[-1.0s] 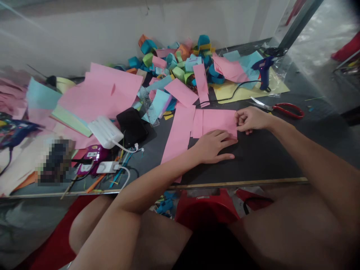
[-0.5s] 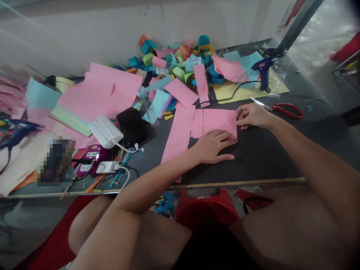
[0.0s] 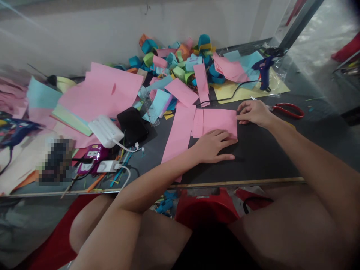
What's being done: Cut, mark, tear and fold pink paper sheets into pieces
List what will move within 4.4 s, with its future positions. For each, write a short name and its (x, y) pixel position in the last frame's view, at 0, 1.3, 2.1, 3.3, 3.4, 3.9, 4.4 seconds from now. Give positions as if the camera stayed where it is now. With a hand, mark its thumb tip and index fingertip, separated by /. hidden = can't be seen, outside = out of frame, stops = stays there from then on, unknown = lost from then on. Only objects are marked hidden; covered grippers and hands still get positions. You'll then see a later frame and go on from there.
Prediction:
folded pink paper sheet: (219, 123) (213, 124) (221, 125) (201, 95) (203, 96) (200, 100) (196, 103)
left hand: (236, 159)/(237, 141) (228, 146)/(229, 135) (206, 123)/(206, 117) (201, 116)/(198, 111) (202, 116)/(201, 111) (203, 118)/(204, 118) (204, 119)/(206, 120)
right hand: (230, 118)/(238, 112) (233, 111)/(236, 109) (219, 145)/(224, 129) (206, 113)/(202, 115) (206, 113)/(204, 115) (212, 117)/(213, 117) (211, 119)/(213, 119)

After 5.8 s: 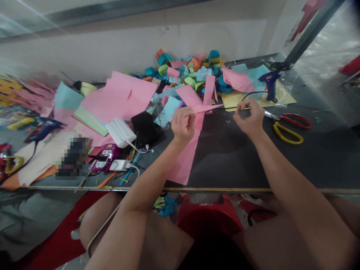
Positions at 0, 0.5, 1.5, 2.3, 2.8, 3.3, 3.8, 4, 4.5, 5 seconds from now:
folded pink paper sheet: (205, 109) (249, 62) (208, 111) (210, 107) (224, 96) (208, 113) (211, 116) (216, 111) (215, 106) (214, 111)
left hand: (195, 116)/(196, 115) (214, 130)/(215, 123) (208, 121)/(211, 121) (205, 118)/(208, 118) (212, 123)/(194, 103) (206, 114)/(200, 107) (213, 123)/(210, 113) (203, 113)/(197, 105) (193, 103)/(178, 84) (188, 106)/(169, 87)
right hand: (233, 111)/(238, 113) (260, 97)/(247, 100) (226, 123)/(230, 121) (239, 110)/(241, 102) (236, 100)/(236, 104) (214, 116)/(221, 106) (207, 125)/(207, 115) (230, 103)/(228, 107) (243, 97)/(241, 103) (235, 102)/(234, 104)

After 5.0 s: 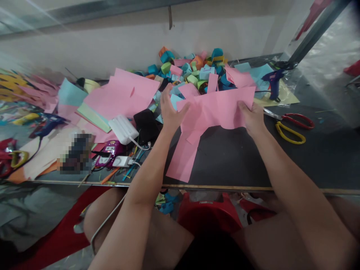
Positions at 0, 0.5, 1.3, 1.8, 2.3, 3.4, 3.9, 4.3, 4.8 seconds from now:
folded pink paper sheet: (217, 110) (212, 117) (203, 125) (217, 110) (218, 111) (215, 126) (217, 120) (219, 134) (224, 139)
left hand: (190, 104)/(172, 85) (194, 110)/(186, 104) (203, 114)/(203, 113) (201, 109)/(195, 101) (206, 112)/(200, 109) (210, 116)/(205, 118) (211, 118)/(207, 114) (217, 132)/(222, 118) (226, 154)/(229, 133)
right hand: (238, 101)/(236, 103) (233, 103)/(235, 107) (218, 119)/(217, 112) (234, 101)/(235, 105) (228, 105)/(229, 104) (220, 113)/(221, 114) (224, 107)/(226, 114) (224, 125)/(227, 124) (226, 122)/(221, 115)

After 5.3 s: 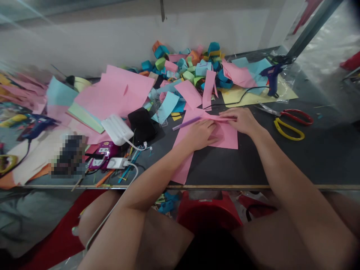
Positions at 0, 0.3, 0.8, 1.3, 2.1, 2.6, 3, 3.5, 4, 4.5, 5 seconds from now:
folded pink paper sheet: (220, 132) (221, 133) (221, 134) (220, 140) (214, 101) (215, 107) (214, 108) (215, 110) (215, 109) (210, 110) (214, 120)
left hand: (219, 138)/(216, 126) (219, 137)/(215, 123) (219, 141)/(216, 119) (212, 147)/(220, 124) (206, 112)/(203, 114) (204, 110)/(201, 111) (207, 112)/(198, 118) (209, 115)/(201, 119) (204, 111)/(199, 103) (205, 117)/(190, 93) (216, 121)/(214, 117)
right hand: (227, 119)/(217, 118) (225, 125)/(217, 120) (225, 118)/(221, 119) (224, 129)/(226, 127) (229, 101)/(229, 104) (224, 110)/(228, 110) (227, 109)/(228, 111) (232, 105)/(233, 108) (229, 106)/(232, 109) (226, 105)/(226, 105) (216, 118)/(213, 121)

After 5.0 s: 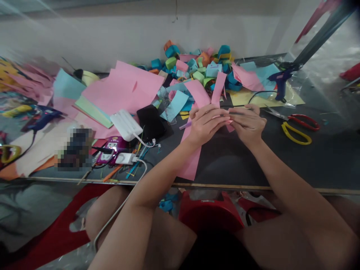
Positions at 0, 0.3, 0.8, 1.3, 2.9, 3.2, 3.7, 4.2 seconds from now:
folded pink paper sheet: (225, 120) (225, 119) (222, 115) (225, 117) (218, 99) (218, 96) (217, 95) (219, 99)
left hand: (228, 121)/(225, 118) (226, 119)/(224, 118) (220, 114)/(217, 114) (225, 120)/(223, 118) (220, 111)/(203, 99) (212, 104)/(204, 106) (223, 118)/(215, 118) (223, 121)/(212, 109)
right hand: (227, 118)/(223, 121) (223, 118)/(219, 119) (224, 116)/(222, 115) (222, 120)/(219, 121) (222, 116)/(222, 121) (228, 111)/(226, 121) (228, 111)/(226, 120) (237, 105)/(234, 116)

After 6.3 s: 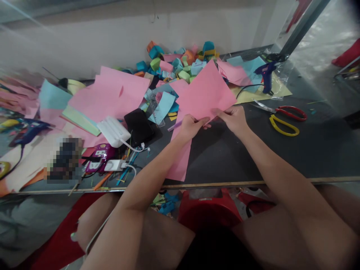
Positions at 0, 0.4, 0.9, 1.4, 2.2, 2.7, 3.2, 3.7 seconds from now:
folded pink paper sheet: (206, 94) (204, 95) (209, 102) (208, 108) (208, 108) (211, 106) (212, 104) (212, 103)
left hand: (213, 116)/(208, 121) (206, 116)/(204, 120) (205, 109)/(196, 101) (206, 117)/(206, 120) (204, 115)/(203, 118) (201, 113)/(201, 114) (199, 112)/(199, 114) (207, 118)/(204, 113)
right hand: (211, 109)/(217, 118) (245, 88)/(235, 101) (214, 112)/(210, 116) (212, 117)/(210, 117) (221, 114)/(221, 115) (231, 109)/(233, 111) (230, 98)/(231, 107) (220, 102)/(221, 109)

